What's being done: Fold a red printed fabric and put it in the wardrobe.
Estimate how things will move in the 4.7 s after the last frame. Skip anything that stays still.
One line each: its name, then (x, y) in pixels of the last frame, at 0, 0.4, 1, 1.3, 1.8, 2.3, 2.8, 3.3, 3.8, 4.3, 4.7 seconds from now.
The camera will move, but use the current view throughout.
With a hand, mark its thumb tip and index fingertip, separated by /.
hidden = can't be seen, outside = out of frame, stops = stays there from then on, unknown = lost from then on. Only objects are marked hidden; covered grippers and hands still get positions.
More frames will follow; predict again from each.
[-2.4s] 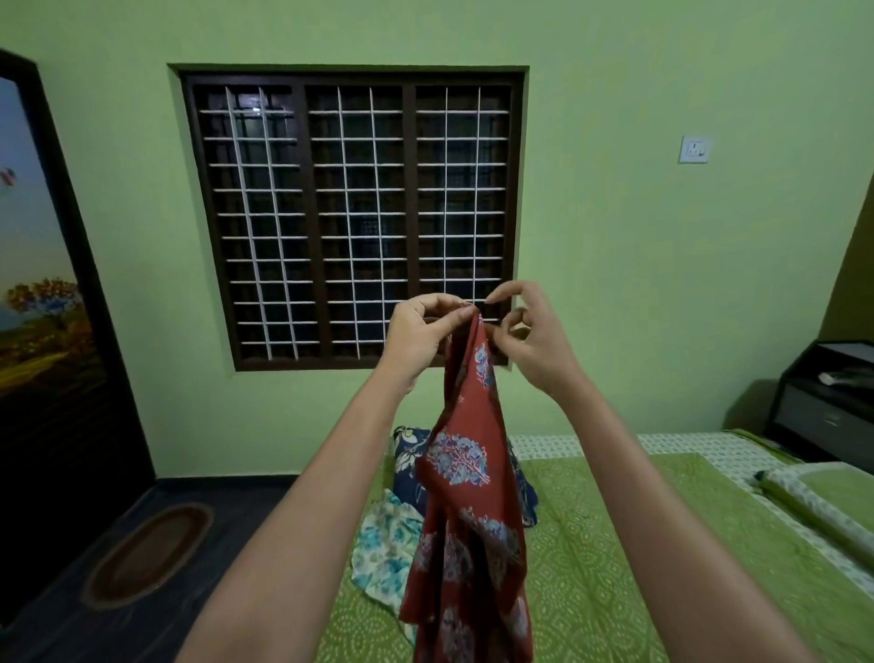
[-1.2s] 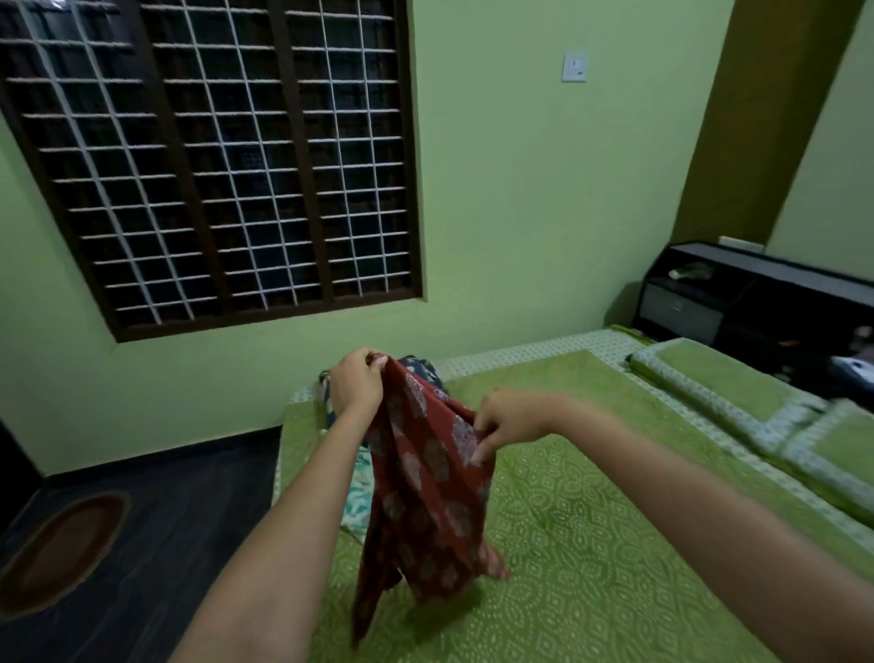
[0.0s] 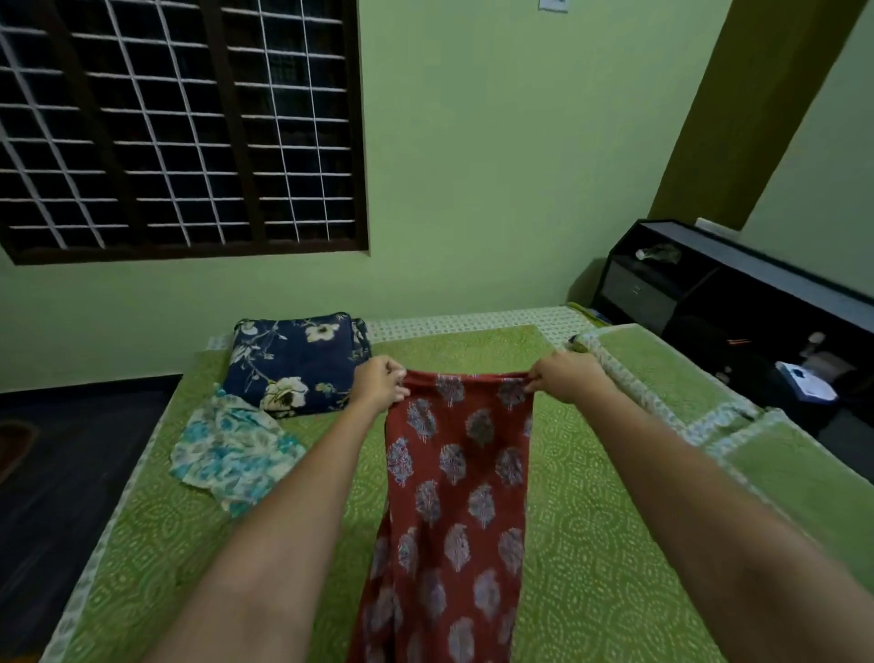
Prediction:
red printed garment: (451, 513) (454, 352) (442, 473) (441, 490) (439, 498) (443, 532) (445, 579) (451, 602) (446, 593) stops
left hand: (398, 371)/(401, 373) (413, 301)/(415, 305) (417, 547)/(425, 541) (424, 591)/(418, 595) (422, 578)/(402, 574) (429, 659)/(418, 645) (434, 659)/(400, 661) (445, 530)/(428, 527) (466, 546)/(460, 523) (444, 510)/(432, 492) (413, 610)/(390, 600)
right hand: (523, 385)/(534, 381) (529, 294)/(522, 294) (519, 543)/(505, 528) (502, 599)/(500, 589) (488, 588)/(490, 572) (499, 662)/(493, 608) outside (461, 546)/(462, 529) (457, 534)/(449, 516) (457, 503)/(466, 489) (470, 587)/(478, 569)

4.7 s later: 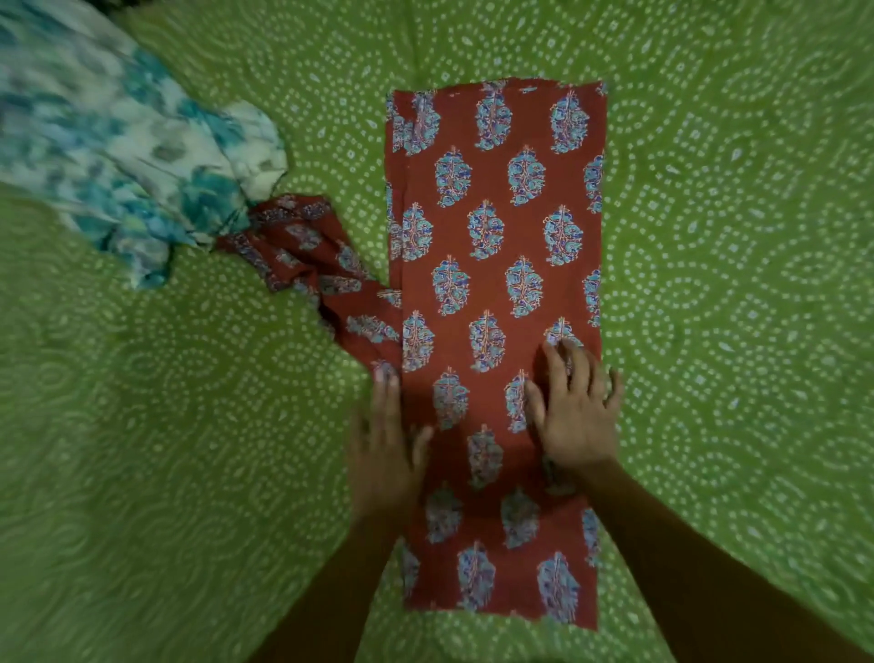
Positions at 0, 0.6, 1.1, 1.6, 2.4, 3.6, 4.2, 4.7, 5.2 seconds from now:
red printed garment: (492, 349) (507, 330) (483, 336) (476, 335) (480, 335) (481, 334) (448, 349) (464, 338) (477, 339)
left hand: (418, 415)/(382, 387) (245, 267)/(277, 268) (162, 332)/(173, 341) (165, 386)/(149, 382) (277, 298)/(271, 295) (224, 308)/(221, 301) (192, 439)/(187, 400) (174, 393)/(179, 414) (181, 404)/(156, 400)
right hand: (531, 378)/(551, 344) (394, 368)/(411, 340) (303, 381)/(281, 342) (340, 430)/(317, 388) (255, 418)/(259, 377) (338, 246)/(298, 230) (193, 320)/(173, 315) (245, 363)/(245, 353) (281, 385)/(332, 339)

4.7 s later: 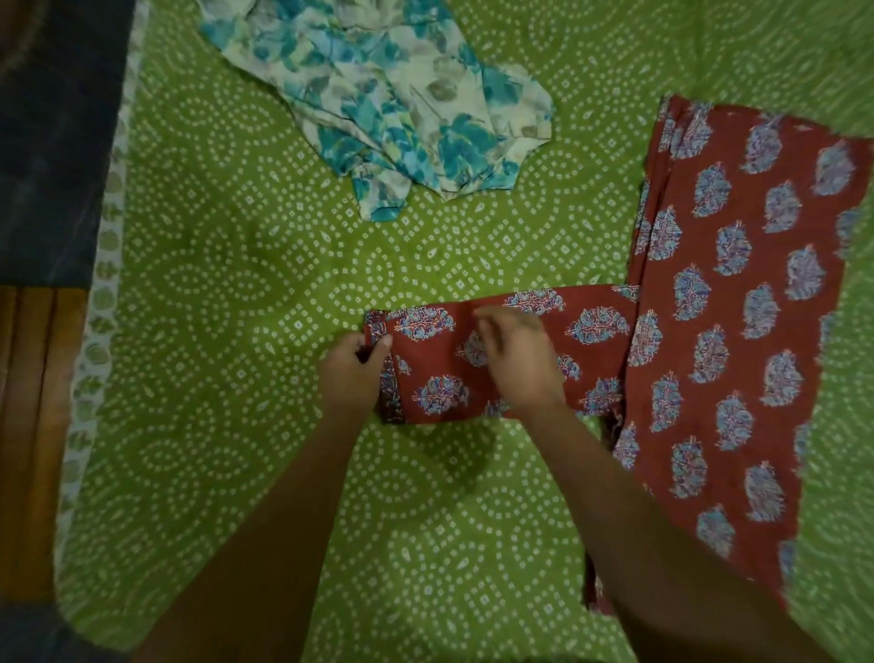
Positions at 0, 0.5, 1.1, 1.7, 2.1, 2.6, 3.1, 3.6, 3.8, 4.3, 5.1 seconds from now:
red printed garment: (676, 349) (688, 354) (797, 328) (732, 381) (745, 376) (710, 358) (752, 285) (709, 376) (724, 378) (719, 374) (731, 307)
left hand: (388, 334)/(382, 358) (398, 348)/(369, 337) (782, 432)/(792, 362) (698, 409)/(666, 338) (658, 430)/(666, 378) (621, 461)/(656, 444) (679, 309)/(633, 324) (620, 489)/(618, 491) (647, 432)/(635, 438) (632, 378)/(648, 352) (642, 307)/(653, 320)
right hand: (491, 321)/(481, 311) (509, 352)/(564, 318) (859, 357)/(745, 341) (799, 452)/(789, 462) (822, 439)/(816, 412) (766, 504)/(723, 470) (820, 335)/(752, 358) (759, 526)/(740, 521) (778, 486)/(780, 491) (791, 452)/(807, 415) (802, 363)/(776, 365)

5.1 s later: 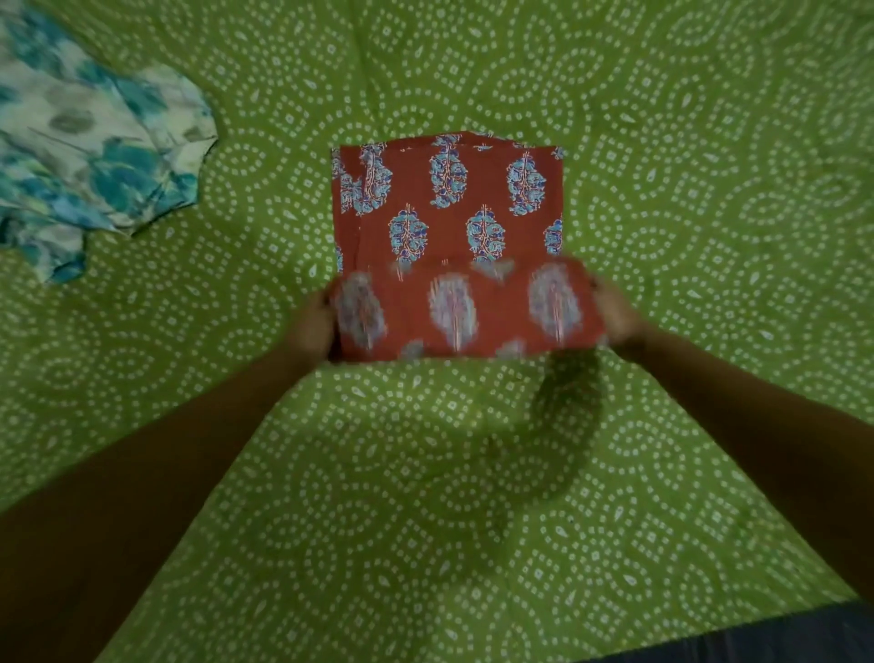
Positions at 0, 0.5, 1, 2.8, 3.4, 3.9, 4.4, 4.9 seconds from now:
red printed garment: (453, 253) (439, 231) (454, 230) hidden hidden hidden hidden hidden
left hand: (352, 285)/(379, 292) (371, 245)/(380, 246) (373, 217)/(330, 189) unknown
right hand: (541, 287)/(537, 294) (514, 210)/(513, 222) (538, 207)/(558, 195) unknown

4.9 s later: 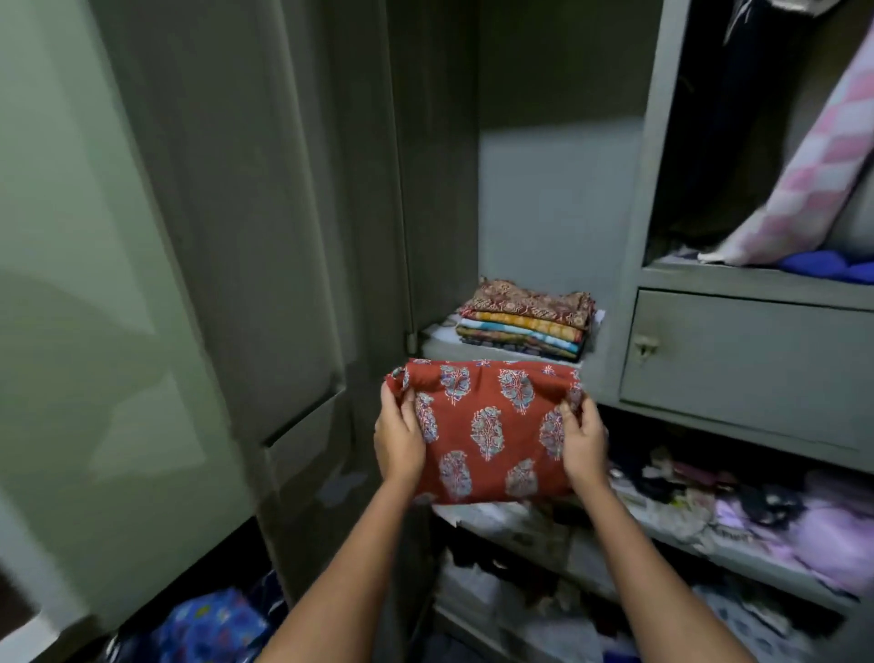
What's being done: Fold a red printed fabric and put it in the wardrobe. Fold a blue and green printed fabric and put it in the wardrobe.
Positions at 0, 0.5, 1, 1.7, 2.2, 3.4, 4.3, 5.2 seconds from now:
red printed garment: (488, 429) (513, 304) (525, 290) (525, 306) (525, 301) (525, 301) hidden hidden
left hand: (405, 389)/(402, 374) (456, 269)/(454, 253) (498, 261)/(486, 252) (521, 290)/(504, 281) (497, 240)/(496, 251) (636, 292)/(672, 322) unknown
right hand: (563, 403)/(564, 391) (576, 287)/(586, 276) (575, 279)/(589, 274) (540, 291)/(566, 292) (572, 261)/(589, 283) outside unknown

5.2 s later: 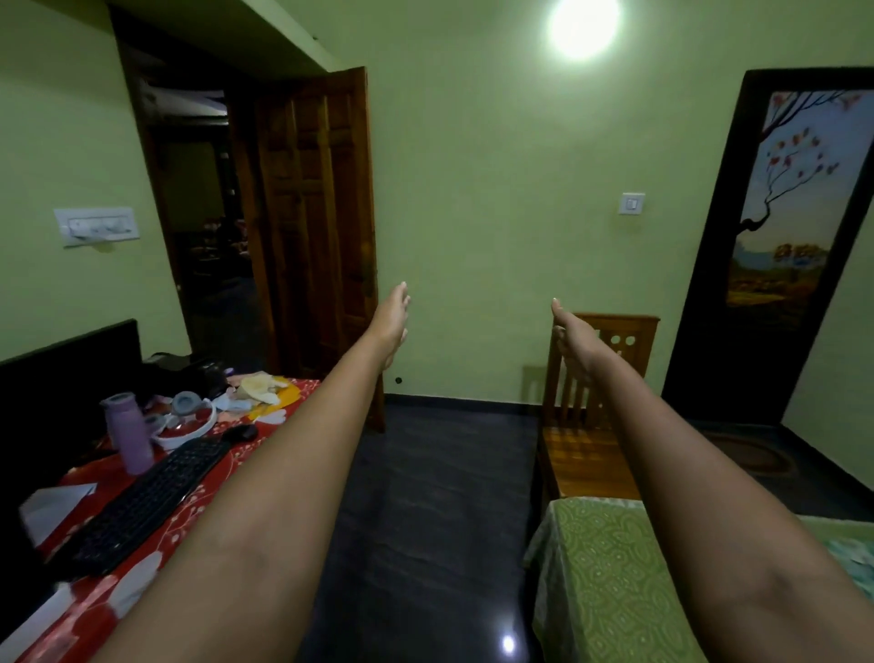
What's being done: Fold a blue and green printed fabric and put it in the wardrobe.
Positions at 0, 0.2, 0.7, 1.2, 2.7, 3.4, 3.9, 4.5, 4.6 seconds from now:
blue and green floral garment: (854, 565) (854, 565) (854, 565) (854, 565) (854, 565) (829, 586) (782, 506) (777, 438) (758, 425)
left hand: (402, 285)/(403, 286) (438, 267)/(439, 271) (547, 248)/(550, 252) (718, 257)/(730, 263) (792, 581)/(817, 591) (727, 564)/(724, 570) (848, 485)/(858, 491) outside outside/(872, 345)
right hand: (550, 297)/(552, 313) (550, 279)/(554, 293) (633, 257)/(638, 270) (833, 282)/(859, 302) (873, 658)/outside (777, 640)/(772, 647) (860, 460)/(868, 470) (847, 428)/(861, 443) (839, 366)/(868, 383)

